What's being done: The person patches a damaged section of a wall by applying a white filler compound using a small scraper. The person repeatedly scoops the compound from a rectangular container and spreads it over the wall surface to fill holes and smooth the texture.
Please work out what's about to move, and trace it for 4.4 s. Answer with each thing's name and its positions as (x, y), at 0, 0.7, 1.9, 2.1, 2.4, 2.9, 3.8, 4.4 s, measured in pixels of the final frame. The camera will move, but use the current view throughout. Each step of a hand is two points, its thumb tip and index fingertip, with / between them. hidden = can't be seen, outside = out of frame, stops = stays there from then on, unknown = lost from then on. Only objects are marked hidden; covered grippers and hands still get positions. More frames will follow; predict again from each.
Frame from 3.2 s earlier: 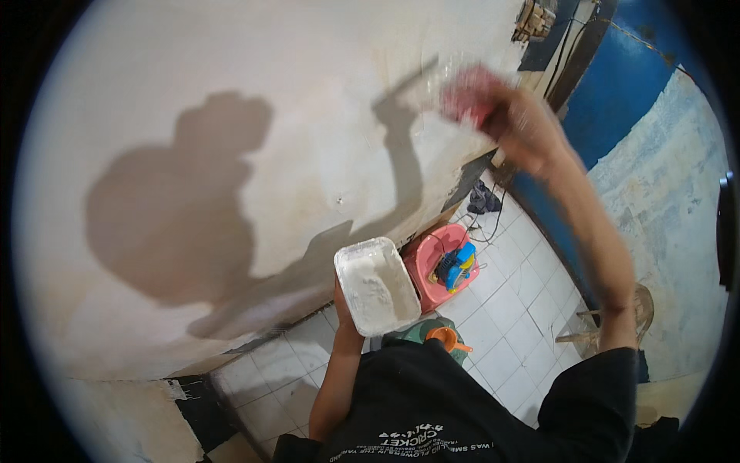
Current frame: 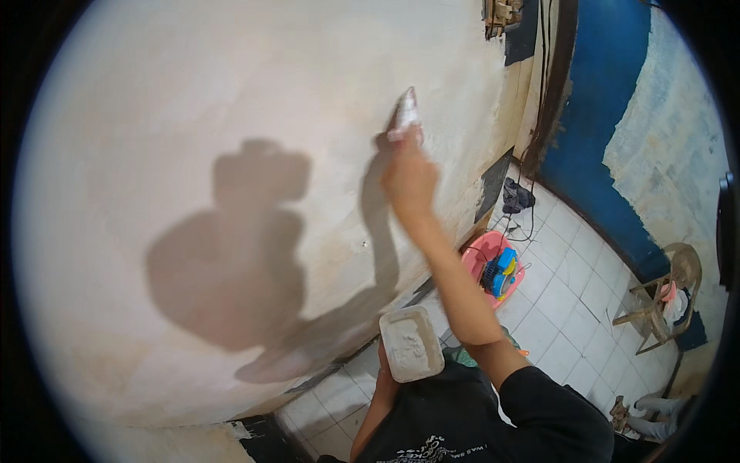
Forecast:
red plastic scraper: (406, 116) (323, 212) (370, 222) (409, 102) (294, 233) (295, 213) (458, 97) (438, 141)
right hand: (394, 161)/(410, 138) (332, 246)/(330, 211) (381, 253)/(382, 218) (410, 140)/(414, 114) (325, 268)/(312, 226) (297, 253)/(293, 215) (453, 130)/(459, 104) (429, 175)/(438, 145)

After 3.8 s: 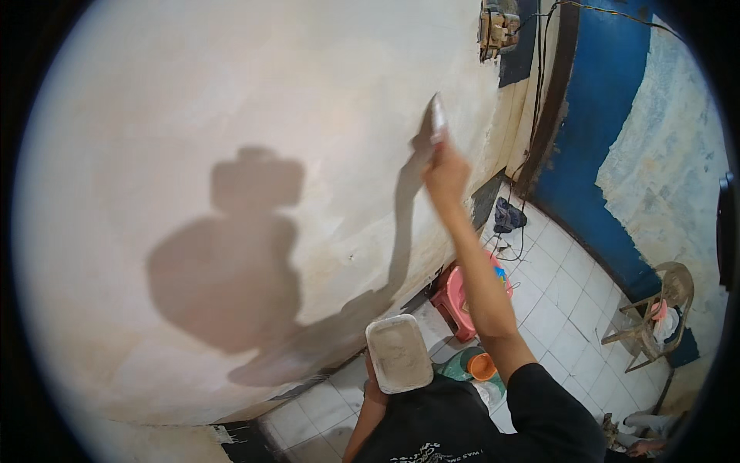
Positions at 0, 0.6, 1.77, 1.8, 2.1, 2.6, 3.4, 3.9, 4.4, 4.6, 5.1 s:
red plastic scraper: (438, 123) (418, 166) (401, 209) (388, 224) (471, 155) (479, 175) (433, 209) (461, 188) (443, 307) (421, 361) (398, 367)
white rectangular filler container: hidden hidden hidden hidden hidden hidden (379, 372) (379, 366) (393, 373) (395, 369) (404, 370)
right hand: (433, 156)/(439, 130) (408, 198)/(418, 170) (402, 238)/(406, 212) (395, 251)/(397, 225) (464, 184)/(472, 163) (477, 189)/(477, 173) (430, 231)/(434, 213) (454, 200)/(456, 192) (462, 303)/(455, 301) (434, 355)/(431, 354) (405, 363)/(410, 363)

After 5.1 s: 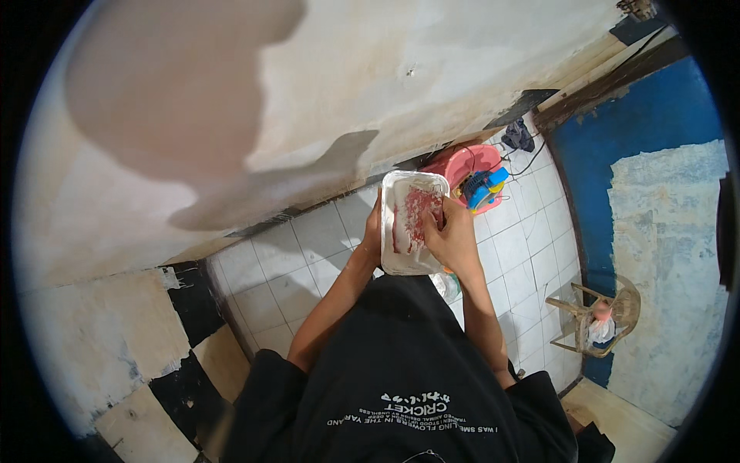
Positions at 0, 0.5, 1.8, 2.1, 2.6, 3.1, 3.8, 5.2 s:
red plastic scraper: (416, 215) (428, 198) (541, 97) (545, 69) (552, 75) (571, 69) (537, 57) (539, 82)
white rectangular filler container: (414, 223) (422, 195) (461, 132) (441, 161) (419, 175) (413, 173) (403, 177) (405, 173)
left hand: (378, 189)/(413, 184) (395, 163)/(431, 165) (441, 106)/(465, 113) (422, 136)/(446, 144) (407, 149)/(433, 161) (399, 147)/(427, 158) (390, 150)/(419, 157) (392, 150)/(420, 160)
right hand: (427, 214)/(431, 216) (437, 192)/(436, 192) (550, 107)/(547, 103) (532, 79)/(537, 71) (542, 83)/(550, 77) (560, 77)/(564, 71) (528, 69)/(539, 57) (530, 93)/(537, 86)

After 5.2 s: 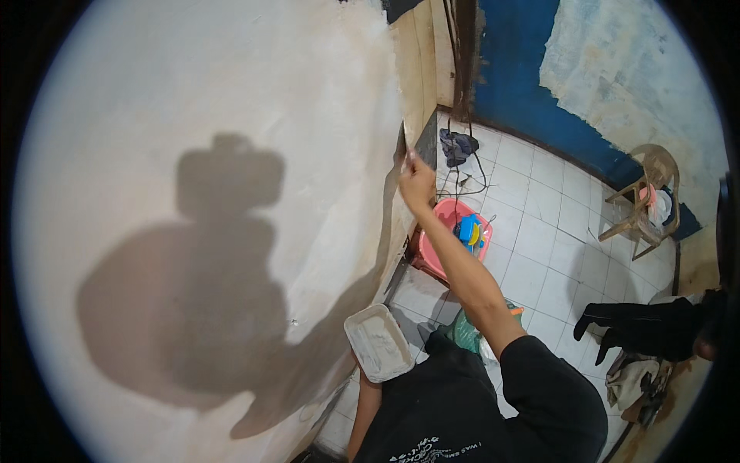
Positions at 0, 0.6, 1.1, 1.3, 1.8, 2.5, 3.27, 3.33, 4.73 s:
red plastic scraper: (408, 144) (397, 174) (390, 184) (400, 208) (390, 217) (412, 191) (378, 174) (373, 201) (412, 175)
white rectangular filler container: (379, 343) (378, 352) (378, 351) (380, 351) (369, 364) (365, 365) (364, 362) (363, 362) (369, 365)
left hand: (355, 337)/(383, 319) (359, 343)/(387, 328) (360, 344)/(390, 328) (362, 343)/(394, 330) (352, 356)/(377, 341) stops
right hand: (411, 165)/(410, 150) (399, 199)/(398, 180) (391, 208)/(391, 189) (407, 223)/(404, 207) (398, 234)/(396, 216) (414, 210)/(412, 190) (395, 191)/(390, 167) (391, 222)/(382, 198) (409, 198)/(407, 182)

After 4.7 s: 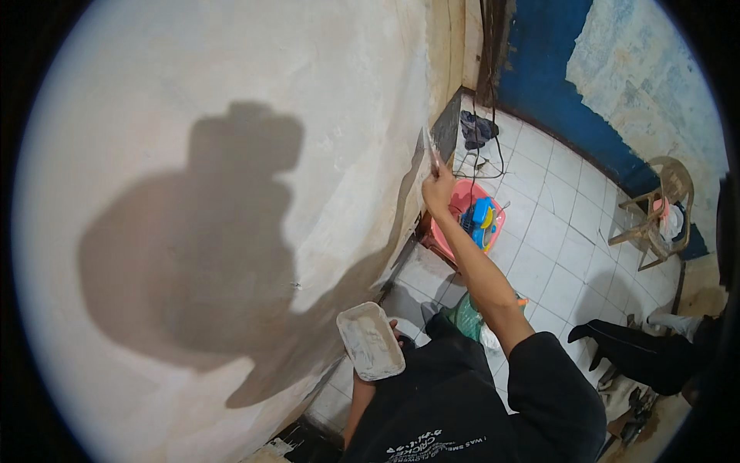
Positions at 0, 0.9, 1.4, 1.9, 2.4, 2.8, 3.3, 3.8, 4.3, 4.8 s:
red plastic scraper: (432, 152) (427, 175) (429, 177) (412, 205) (416, 191) (392, 216) (394, 209) (389, 208) (412, 163) (439, 86)
left hand: (350, 333)/(379, 316) (350, 340)/(375, 321) (348, 339)/(379, 320) (344, 346)/(370, 329) (344, 343)/(373, 326) (345, 343)/(373, 324) (349, 344)/(373, 327) (345, 347)/(375, 329) (345, 345)/(378, 326) (339, 345)/(368, 324)
right hand: (428, 174)/(427, 159) (423, 197)/(427, 176) (431, 188)/(430, 175) (416, 209)/(417, 187) (421, 205)/(419, 183) (405, 228)/(400, 204) (403, 224)/(400, 204) (400, 223)/(396, 200) (410, 191)/(413, 170) (440, 121)/(440, 96)

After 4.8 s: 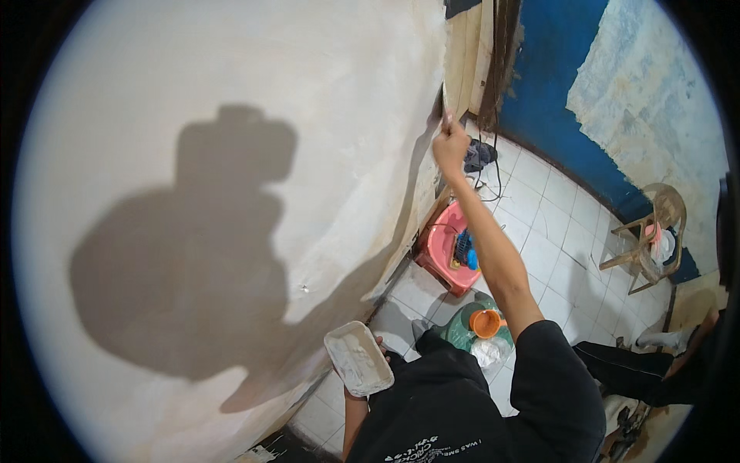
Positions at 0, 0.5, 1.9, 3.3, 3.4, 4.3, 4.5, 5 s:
red plastic scraper: (446, 106) (460, 85) (414, 150) (426, 136) (413, 151) (441, 152) (387, 226) (416, 188)
white rectangular filler container: (358, 358) (363, 348) (362, 342) (357, 356) (357, 356) (355, 351) (359, 352) (362, 361)
left hand: (333, 354)/(363, 334) (336, 342)/(370, 323) (339, 336)/(370, 320) (329, 351)/(362, 332) (329, 353)/(361, 333) (329, 345)/(363, 327) (333, 347)/(365, 330) (339, 354)/(367, 337)
right hand: (445, 140)/(447, 116) (461, 112)/(461, 101) (438, 165)/(430, 153) (426, 168)/(426, 148) (416, 182)/(415, 158) (438, 177)/(441, 157) (398, 247)/(393, 225) (412, 205)/(416, 191)

